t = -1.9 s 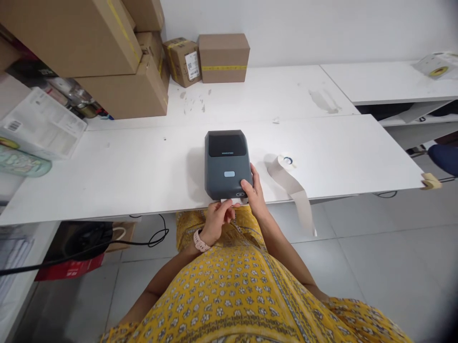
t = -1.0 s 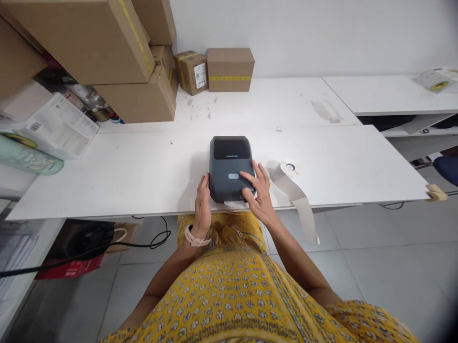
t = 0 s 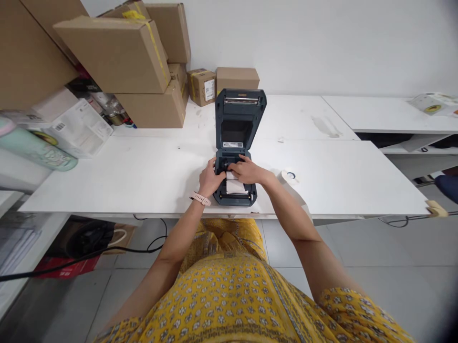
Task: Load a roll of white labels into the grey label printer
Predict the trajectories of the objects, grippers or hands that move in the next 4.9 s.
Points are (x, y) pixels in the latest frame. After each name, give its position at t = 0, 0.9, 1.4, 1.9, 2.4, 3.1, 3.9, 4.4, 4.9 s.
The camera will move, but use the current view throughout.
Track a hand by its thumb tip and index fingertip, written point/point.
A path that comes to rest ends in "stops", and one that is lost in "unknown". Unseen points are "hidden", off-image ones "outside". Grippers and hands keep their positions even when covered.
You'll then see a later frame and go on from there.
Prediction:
grey label printer: (235, 157) (235, 157) (235, 157) (235, 157) (235, 157) (235, 157) (235, 157) (235, 170) (236, 171)
large white label roll: (289, 178) (289, 178) (291, 180) (264, 161) (230, 169) (234, 169) (234, 169) hidden hidden
small, nearly used-up label roll: (232, 175) (270, 160) stops
left hand: (223, 173)/(218, 158) (217, 173)/(216, 156) (217, 173)/(218, 157) (217, 172)/(216, 157) (216, 172)/(214, 157) (217, 171)/(216, 159) (231, 198)/(217, 181) (216, 198)/(209, 184) (228, 191)/(233, 179)
right hand: (233, 172)/(229, 172) (267, 166)/(264, 160) (293, 192)/(288, 173) (256, 164)/(254, 154) (232, 179)/(229, 164) (223, 211)/(223, 189) (275, 105)/(277, 85) (262, 176)/(245, 172) (254, 205)/(238, 189)

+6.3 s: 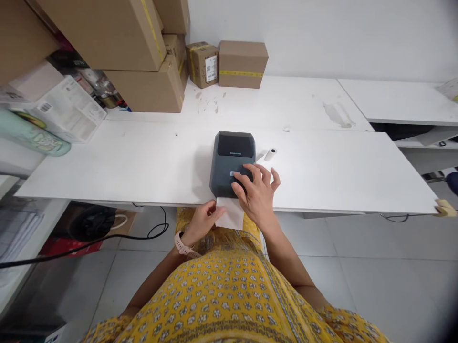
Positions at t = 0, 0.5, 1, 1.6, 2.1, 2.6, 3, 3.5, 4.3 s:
grey label printer: (233, 164) (233, 165) (238, 165) (235, 162) (235, 163) (236, 153) (235, 140) stops
large white label roll: (233, 161) (233, 161) (233, 161) (233, 161) (233, 161) (233, 161) (233, 161) (229, 159) (294, 166)
left hand: (224, 207)/(221, 214) (218, 191)/(210, 169) (224, 183)/(214, 151) (210, 184)/(209, 166) (209, 183)/(208, 166) (199, 155)/(211, 144) (217, 164)/(213, 152) (214, 164)/(215, 162) (214, 163)/(214, 158)
right hand: (234, 182)/(233, 176) (246, 192)/(247, 172) (252, 189)/(251, 167) (249, 190)/(258, 168) (247, 190)/(259, 167) (262, 153)/(259, 123) (266, 50)/(262, 54) (231, 169)/(219, 143) (289, 176)/(299, 149)

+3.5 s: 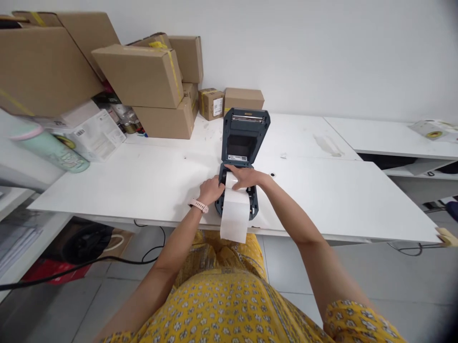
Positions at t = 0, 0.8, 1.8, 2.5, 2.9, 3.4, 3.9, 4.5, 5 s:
large white label roll: (233, 180) (293, 189) (290, 193) stops
small, nearly used-up label roll: (272, 175) (272, 175) (258, 183) (232, 188) stops
left hand: (220, 184)/(220, 182) (219, 184)/(220, 179) (220, 184)/(222, 182) (223, 182)/(224, 180) (226, 182)/(225, 175) stops
right hand: (234, 189)/(225, 165) (289, 198)/(297, 174) (256, 184)/(246, 178) (232, 187)/(226, 184) (231, 188)/(227, 183) (235, 186)/(228, 183) (233, 188)/(230, 184) (235, 187)/(230, 185) (230, 193)/(230, 184)

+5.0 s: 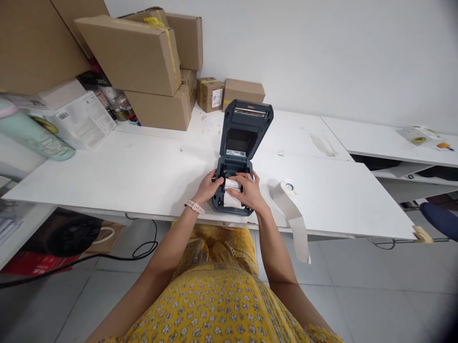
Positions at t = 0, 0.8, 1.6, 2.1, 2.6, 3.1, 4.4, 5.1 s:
grey label printer: (238, 159) (238, 159) (237, 181) (236, 183) (238, 181) (238, 181) (239, 158) (238, 158)
left hand: (224, 178)/(224, 171) (227, 180)/(218, 164) (220, 229)/(228, 228) (224, 189)/(220, 179) (233, 216)/(235, 230) (235, 218)/(234, 230) (222, 177)/(219, 165) (222, 179)/(219, 161)
right hand: (228, 188)/(228, 179) (243, 173)/(241, 161) (252, 194)/(243, 188) (245, 199)/(260, 182) (246, 199)/(259, 183) (244, 198)/(240, 189) (270, 115)/(280, 94) (230, 184)/(227, 185)

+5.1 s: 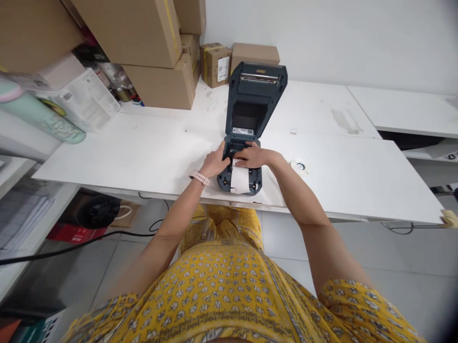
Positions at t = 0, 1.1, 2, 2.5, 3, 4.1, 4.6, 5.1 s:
large white label roll: (298, 169) (298, 169) (315, 170) (329, 171) (239, 154) stops
small, nearly used-up label roll: (240, 163) (310, 153) (280, 144) stops
left hand: (227, 159)/(224, 140) (224, 157)/(224, 143) (223, 157)/(222, 139) (222, 158)/(223, 140) (222, 156)/(219, 140) (224, 155)/(222, 144) (232, 171)/(221, 151) (231, 185)/(216, 164)
right hand: (236, 163)/(233, 165) (307, 160)/(306, 152) unknown

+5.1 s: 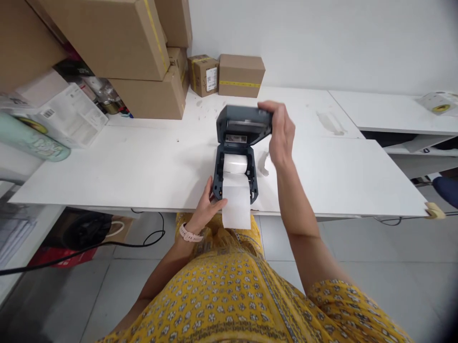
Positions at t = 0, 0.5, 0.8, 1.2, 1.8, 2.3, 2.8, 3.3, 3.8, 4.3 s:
grey label printer: (237, 152) (237, 170) (237, 170) (237, 169) (237, 169) (237, 169) (237, 170) (240, 152) (239, 145) (239, 145)
left hand: (227, 197)/(212, 175) (226, 179)/(214, 164) (225, 180)/(219, 166) (217, 202)/(211, 198) (233, 214)/(228, 221) (214, 193)/(207, 176) (218, 195)/(212, 176) (216, 155)/(214, 145) (220, 170)/(218, 161) (220, 170)/(220, 160)
right hand: (281, 108)/(257, 104) (251, 189)/(262, 169) (248, 189)/(263, 173) (250, 188)/(261, 173) (250, 189)/(257, 172) (237, 181)/(236, 183) (256, 199)/(261, 181) (279, 117)/(268, 103) (235, 152)/(232, 139) (240, 175)/(227, 147)

